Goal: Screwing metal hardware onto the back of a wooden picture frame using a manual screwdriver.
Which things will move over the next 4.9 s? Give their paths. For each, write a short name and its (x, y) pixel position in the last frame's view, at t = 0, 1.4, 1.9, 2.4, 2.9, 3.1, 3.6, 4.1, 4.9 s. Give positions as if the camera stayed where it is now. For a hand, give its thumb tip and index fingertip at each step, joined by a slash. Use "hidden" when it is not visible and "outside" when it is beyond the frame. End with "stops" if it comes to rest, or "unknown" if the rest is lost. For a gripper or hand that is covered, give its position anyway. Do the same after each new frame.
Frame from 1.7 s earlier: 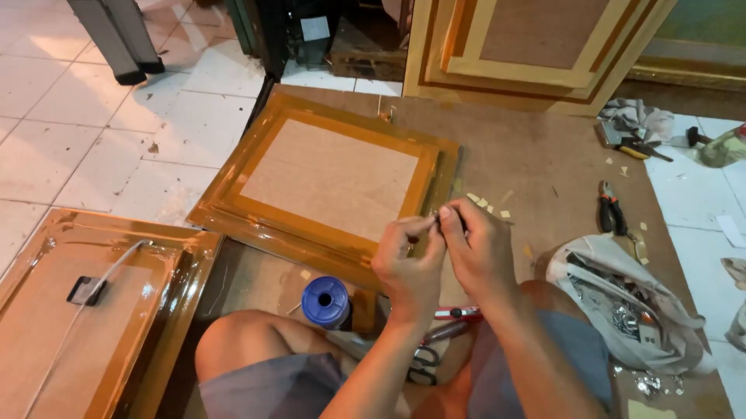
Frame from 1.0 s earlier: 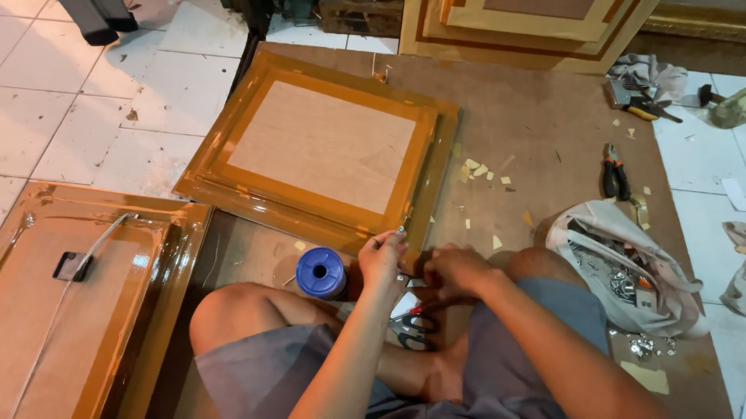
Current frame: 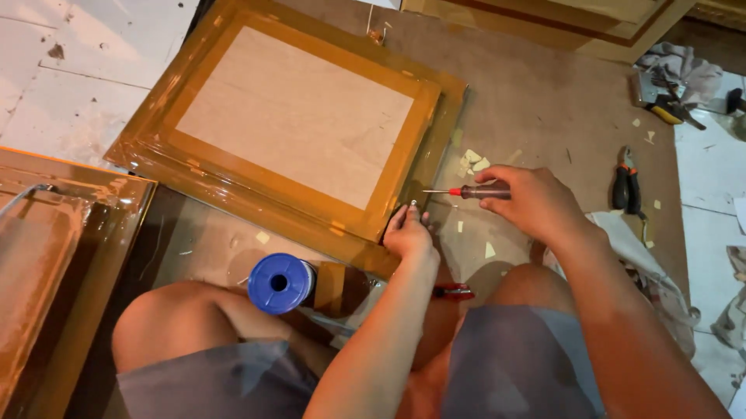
red-collared screwdriver: (469, 192) (453, 195) (450, 191) (450, 191) (449, 190) (447, 189) (439, 184) (429, 179) (428, 181)
small metal hanger with screw: (414, 205) (410, 198) stops
right hand: (487, 206)/(480, 185) (469, 207)/(458, 190) (469, 201)/(453, 190) (468, 201)/(452, 193) (468, 200)/(453, 192) (467, 198)/(451, 191) (456, 188)/(442, 186) (442, 181)/(430, 183) (435, 171)/(450, 183)

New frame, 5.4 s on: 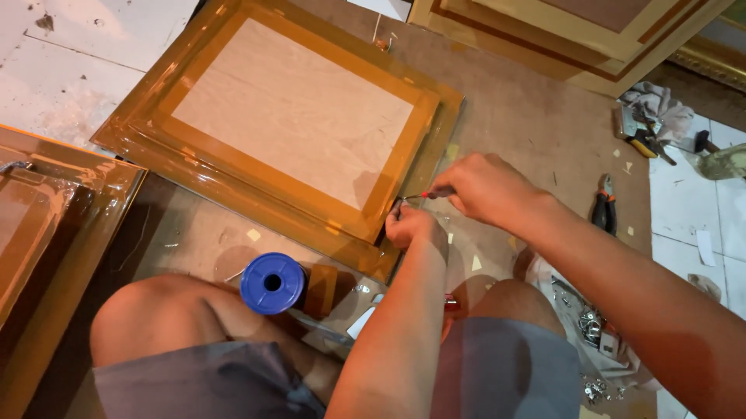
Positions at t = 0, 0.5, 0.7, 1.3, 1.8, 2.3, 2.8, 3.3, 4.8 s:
right hand: (450, 198)/(445, 197) (447, 199)/(433, 153) (438, 192)/(439, 198) (446, 195)/(444, 197) (461, 203)/(449, 199) (457, 200)/(434, 171) (434, 171)/(452, 162) (457, 171)/(468, 188) (479, 186)/(454, 184)

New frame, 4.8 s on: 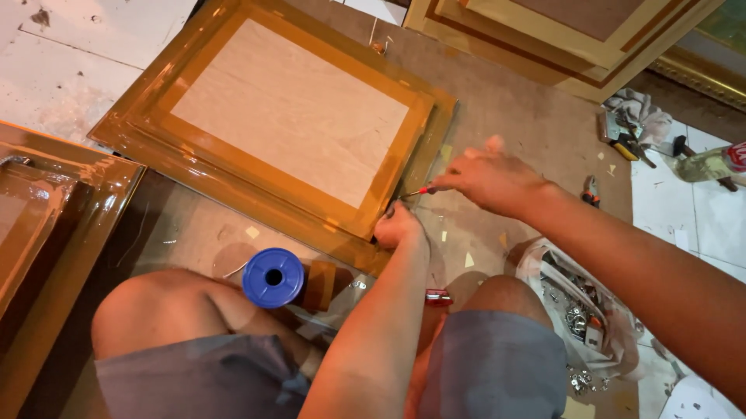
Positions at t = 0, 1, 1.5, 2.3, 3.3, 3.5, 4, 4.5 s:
right hand: (466, 184)/(441, 183) (443, 182)/(444, 188) (442, 175)/(439, 174) (439, 188)/(446, 177) (436, 183)/(428, 178) (426, 180)/(427, 180) (427, 170)/(426, 171) (436, 185)/(429, 182)

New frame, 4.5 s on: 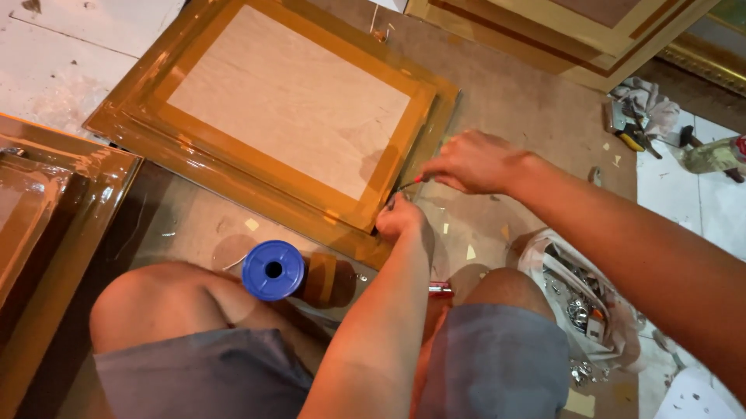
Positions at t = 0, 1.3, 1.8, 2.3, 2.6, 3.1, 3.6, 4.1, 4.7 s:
red-collared screwdriver: (424, 177) (440, 181) (449, 177) (443, 187) (445, 192) (458, 198) (503, 227) (541, 191) (629, 200)
taped wooden picture frame: (288, 107) (288, 107) (288, 107) (288, 107) (288, 107) (288, 107) (338, 104) (411, 103) (467, 134)
small metal hanger with screw: (393, 196) (554, 150) stops
left hand: (400, 193)/(396, 199) (419, 229)/(423, 219) (410, 232)/(402, 200) (405, 233)/(404, 202) (400, 231)/(402, 202) (408, 238)/(405, 200) (381, 201)/(368, 176) (448, 220)/(427, 187) (556, 247)/(539, 219)
right hand: (440, 180)/(433, 178) (457, 174)/(434, 175) (441, 173)/(441, 168) (442, 181)/(440, 180) (437, 181)/(449, 175) (445, 184)/(441, 185) (482, 206)/(465, 219) (500, 183)/(485, 190) (603, 192)/(582, 197)

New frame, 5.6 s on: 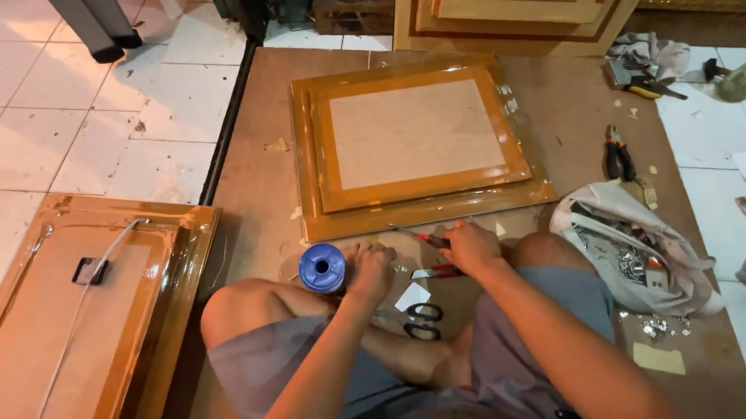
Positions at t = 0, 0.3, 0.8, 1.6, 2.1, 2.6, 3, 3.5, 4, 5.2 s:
red-collared screwdriver: (431, 240) (427, 245) (431, 260) (430, 248) (430, 248) (430, 248) (430, 248) hidden hidden hidden
small metal hanger: (401, 269) (400, 273) (398, 275) (394, 261) (398, 221) (401, 224) stops
left hand: (389, 267)/(393, 260) (399, 280)/(402, 273) (404, 287)/(403, 283) (390, 267)/(393, 262) (394, 227)/(398, 216) (394, 219)/(389, 222) (390, 223)/(391, 218) (397, 227)/(394, 217) (394, 229)/(393, 222) (394, 231)/(395, 229)
right hand: (445, 252)/(450, 245) (447, 252)/(454, 241) (409, 258)/(416, 251) (401, 274)/(406, 268) (390, 276)/(403, 270) (393, 240)/(389, 235) (395, 227)/(395, 225) (401, 224)/(403, 215) (397, 228)/(401, 217) (400, 224)/(403, 236)

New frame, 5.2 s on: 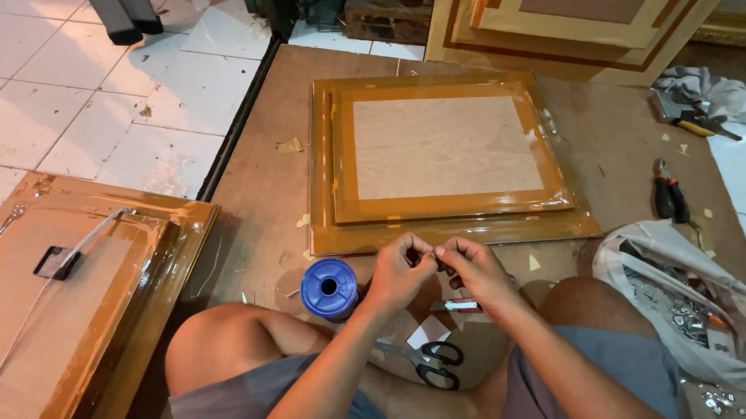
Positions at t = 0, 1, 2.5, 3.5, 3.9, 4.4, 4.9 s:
left hand: (431, 258)/(432, 255) (429, 254)/(427, 250) (434, 252)/(432, 253) (434, 257)/(431, 256) (430, 260)/(427, 259) (429, 257)/(427, 253) (424, 238)/(431, 247)

